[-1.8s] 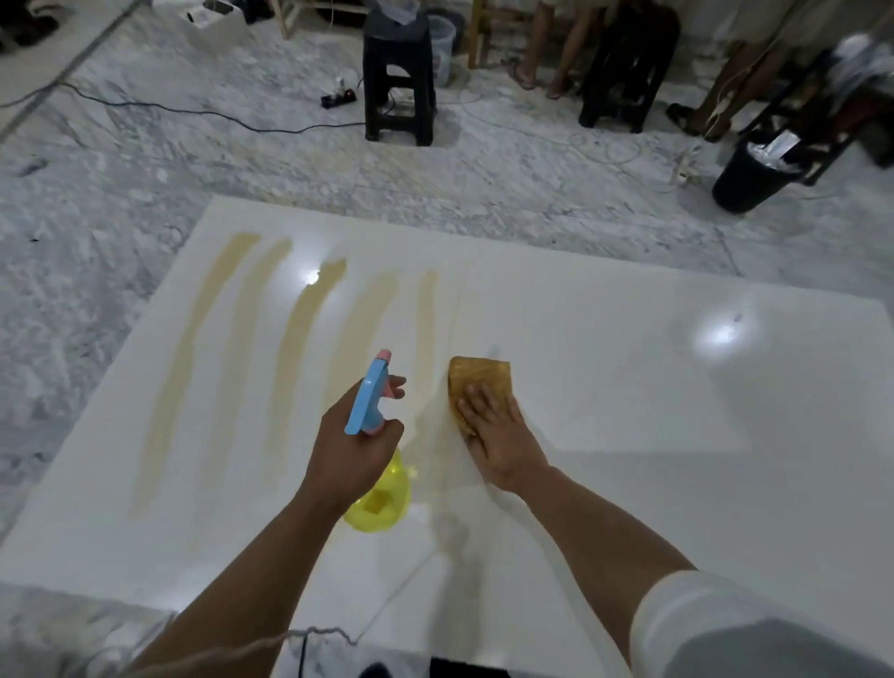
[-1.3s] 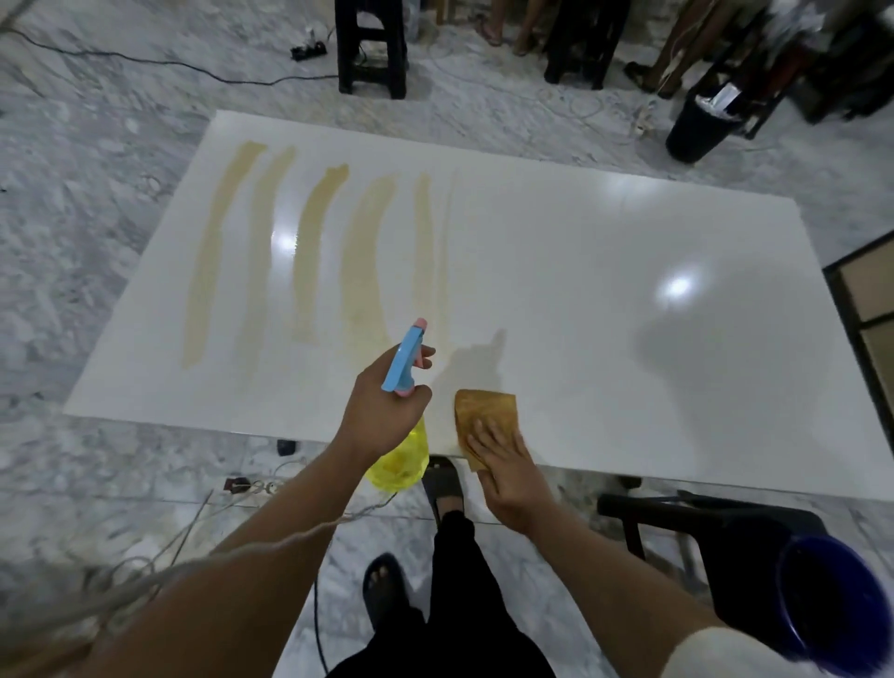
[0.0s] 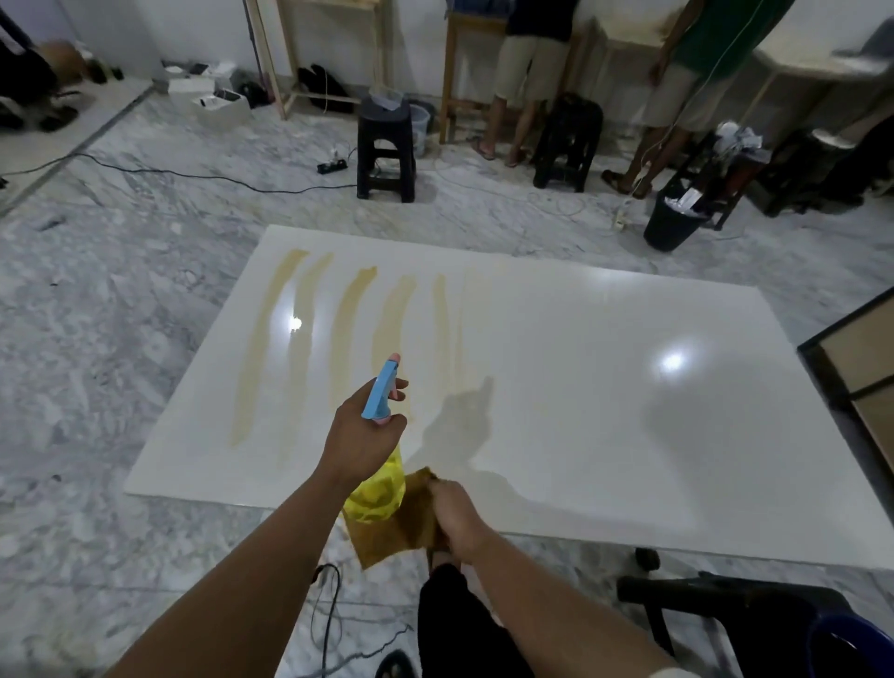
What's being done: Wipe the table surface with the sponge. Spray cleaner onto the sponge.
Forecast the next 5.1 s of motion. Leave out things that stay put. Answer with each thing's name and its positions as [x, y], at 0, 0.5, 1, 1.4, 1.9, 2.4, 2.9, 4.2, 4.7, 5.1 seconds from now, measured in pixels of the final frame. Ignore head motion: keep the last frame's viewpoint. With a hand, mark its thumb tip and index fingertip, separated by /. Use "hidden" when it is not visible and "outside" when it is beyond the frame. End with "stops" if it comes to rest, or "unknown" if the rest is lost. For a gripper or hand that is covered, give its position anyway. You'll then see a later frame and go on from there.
yellow spray bottle with blue trigger head: [377, 489] [412, 332] [410, 326] [394, 376] [353, 511] [350, 543] [367, 535] [362, 517] [356, 503] [369, 419]
flat brown sponge cloth: [400, 524] [494, 230] [468, 273] [462, 375] [457, 494] [490, 464] [496, 344] [478, 307] [461, 339] [448, 353]
left hand: [396, 422]/[402, 382] [416, 294]/[415, 259] [409, 294]/[403, 274] [402, 340]/[407, 313] [376, 446]/[385, 412] [374, 470]/[388, 419] [403, 450]/[423, 408] [417, 430]/[420, 419] [403, 425]/[405, 394] [384, 365]/[389, 324]
right hand: [424, 484]/[408, 501] [500, 226]/[487, 233] [467, 295]/[459, 286] [460, 407]/[451, 390] [457, 520]/[452, 509] [506, 453]/[489, 445] [552, 318]/[498, 320] [529, 274]/[482, 278] [507, 311]/[464, 317] [467, 326]/[444, 336]

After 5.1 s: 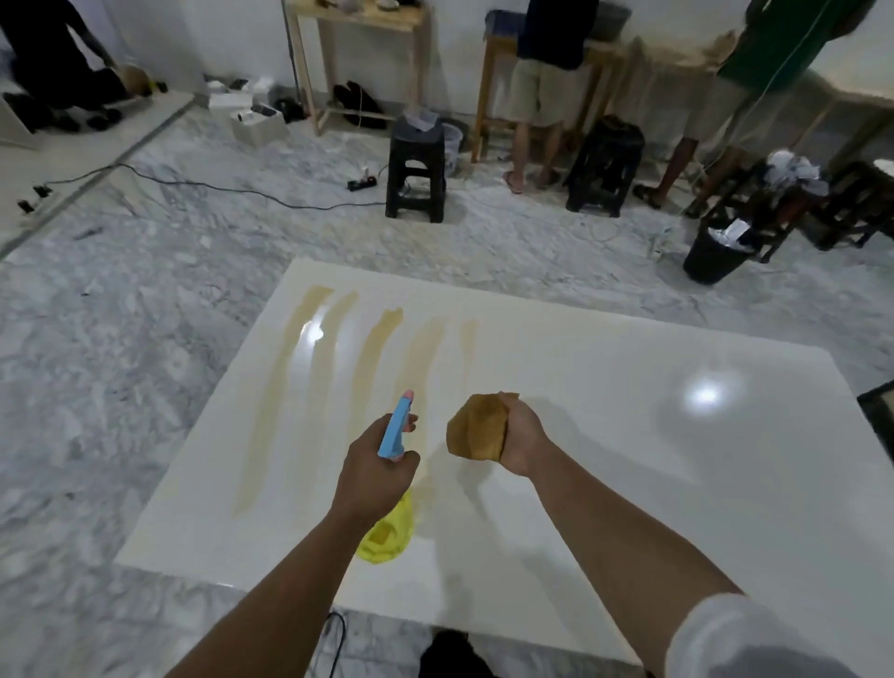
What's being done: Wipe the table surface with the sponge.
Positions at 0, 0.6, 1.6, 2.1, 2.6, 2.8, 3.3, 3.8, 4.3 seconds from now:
yellow spray bottle with blue trigger head: [388, 527] [415, 408] outside [313, 623] [379, 400] [380, 388] [387, 389] [367, 426] [305, 576]
flat brown sponge cloth: [478, 428] [485, 296] [418, 585] [483, 496] [458, 287] [444, 304] [441, 314] [428, 341] [391, 528]
left hand: [408, 459]/[416, 411] [412, 372]/[409, 358] [327, 593]/[327, 563] [341, 534]/[346, 497] [390, 362]/[392, 336] [388, 353]/[389, 332] [392, 356]/[394, 336] [372, 389]/[376, 360] [328, 510]/[330, 482]
right hand: [500, 399]/[474, 408] [471, 309]/[469, 310] [431, 609]/[422, 612] [520, 490]/[489, 483] [462, 296]/[463, 299] [448, 309]/[438, 311] [428, 337]/[442, 305] [422, 361]/[419, 346] [377, 564]/[373, 531]

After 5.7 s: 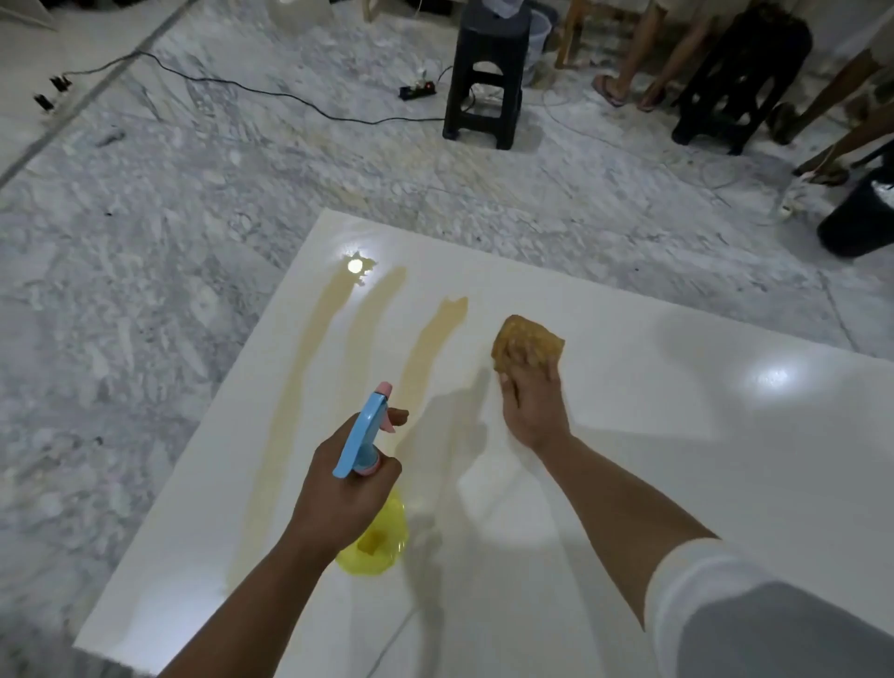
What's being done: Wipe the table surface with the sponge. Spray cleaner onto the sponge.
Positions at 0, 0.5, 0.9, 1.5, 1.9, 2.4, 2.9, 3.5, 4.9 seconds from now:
yellow spray bottle with blue trigger head: [376, 535] outside outside outside outside outside outside hidden [335, 480]
flat brown sponge cloth: [527, 348] [407, 624] outside outside outside outside outside outside [487, 230]
left hand: [386, 470]/[389, 443] outside outside outside outside outside unknown
right hand: [506, 377]/[499, 357] outside/[375, 644] outside outside outside outside outside unknown

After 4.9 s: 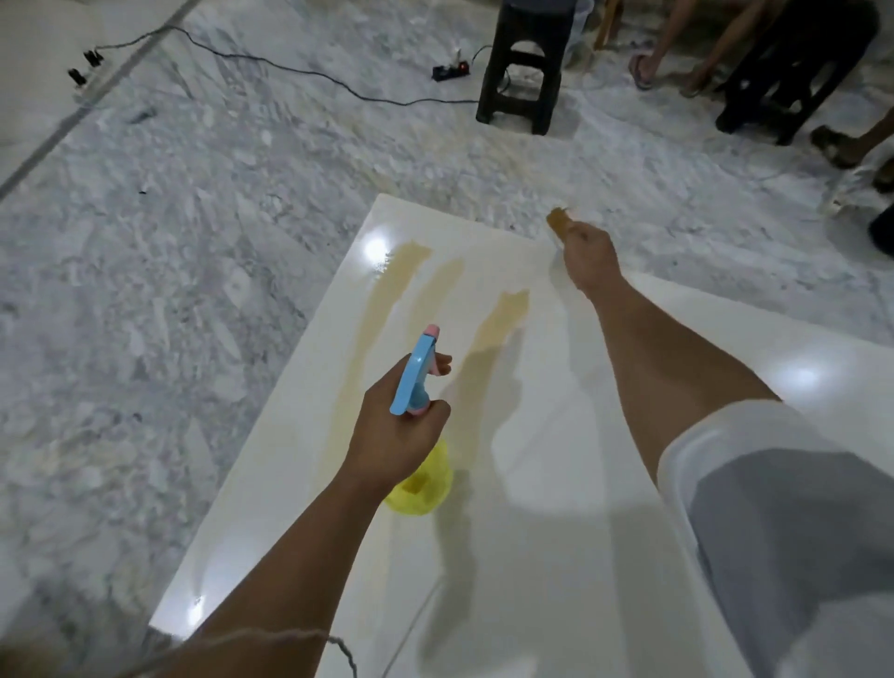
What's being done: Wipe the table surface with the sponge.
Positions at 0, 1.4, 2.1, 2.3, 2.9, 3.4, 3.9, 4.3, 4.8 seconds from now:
yellow spray bottle with blue trigger head: [422, 481] outside [359, 479] [353, 505] outside outside outside outside outside
flat brown sponge cloth: [560, 222] [453, 627] [488, 257] [456, 308] [356, 627] [459, 673] [443, 677] outside [357, 608]
left hand: [436, 410]/[451, 346] outside/[296, 637] [371, 413]/[382, 362] [369, 435]/[380, 386] outside/[235, 602] outside outside outside outside
right hand: [563, 227]/[554, 242] [490, 599]/[455, 605] [468, 287]/[465, 279] [444, 344]/[434, 328] outside/[329, 641] [494, 670]/[472, 657] outside/[399, 670] outside [356, 588]/[341, 571]

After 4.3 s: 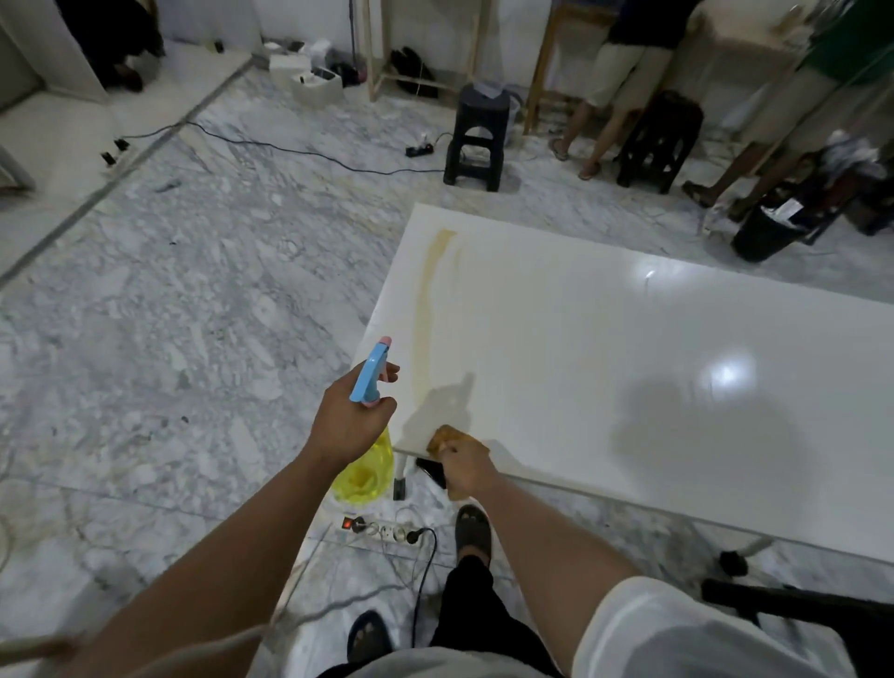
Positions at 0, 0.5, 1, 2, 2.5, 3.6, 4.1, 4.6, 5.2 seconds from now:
yellow spray bottle with blue trigger head: [366, 470] [386, 406] [424, 295] [356, 384] [367, 402] [412, 331] [349, 454] [309, 462] [389, 299]
flat brown sponge cloth: [446, 443] [483, 335] [483, 174] [413, 371] [432, 406] [465, 291] [435, 428] [380, 497] [481, 206]
left hand: [383, 406]/[390, 357] [403, 350]/[410, 307] [418, 264]/[413, 241] [355, 345]/[360, 320] [372, 354]/[369, 333] [410, 299]/[411, 277] [359, 402]/[361, 379] [321, 401]/[324, 376] [389, 262]/[390, 246]
right hand: [444, 449]/[437, 462] [483, 321]/[471, 323] [492, 175]/[484, 188] [420, 394]/[410, 386] [452, 397]/[436, 401] [467, 309]/[455, 308] [430, 454]/[421, 447] [391, 483]/[371, 494] [483, 198]/[480, 200]

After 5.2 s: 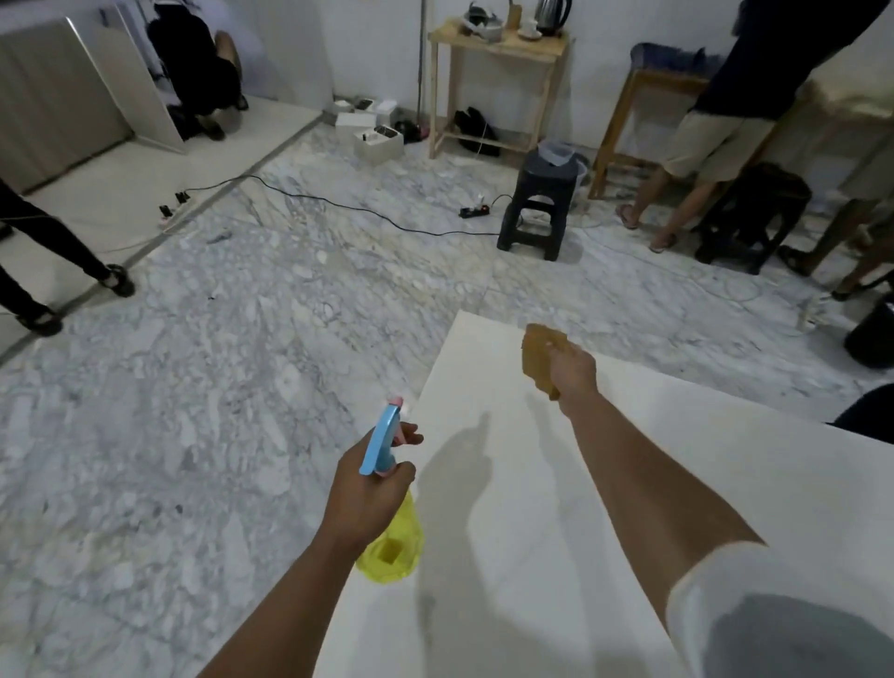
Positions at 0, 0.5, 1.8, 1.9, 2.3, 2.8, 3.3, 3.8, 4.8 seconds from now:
yellow spray bottle with blue trigger head: [393, 542] [380, 502] outside outside outside outside outside outside outside
flat brown sponge cloth: [542, 356] [455, 374] outside outside outside outside outside [370, 657] outside
left hand: [400, 475]/[406, 442] [379, 453]/[383, 418] outside outside outside outside outside outside outside
right hand: [546, 345]/[541, 349] [441, 407]/[436, 389] outside outside outside outside outside outside outside

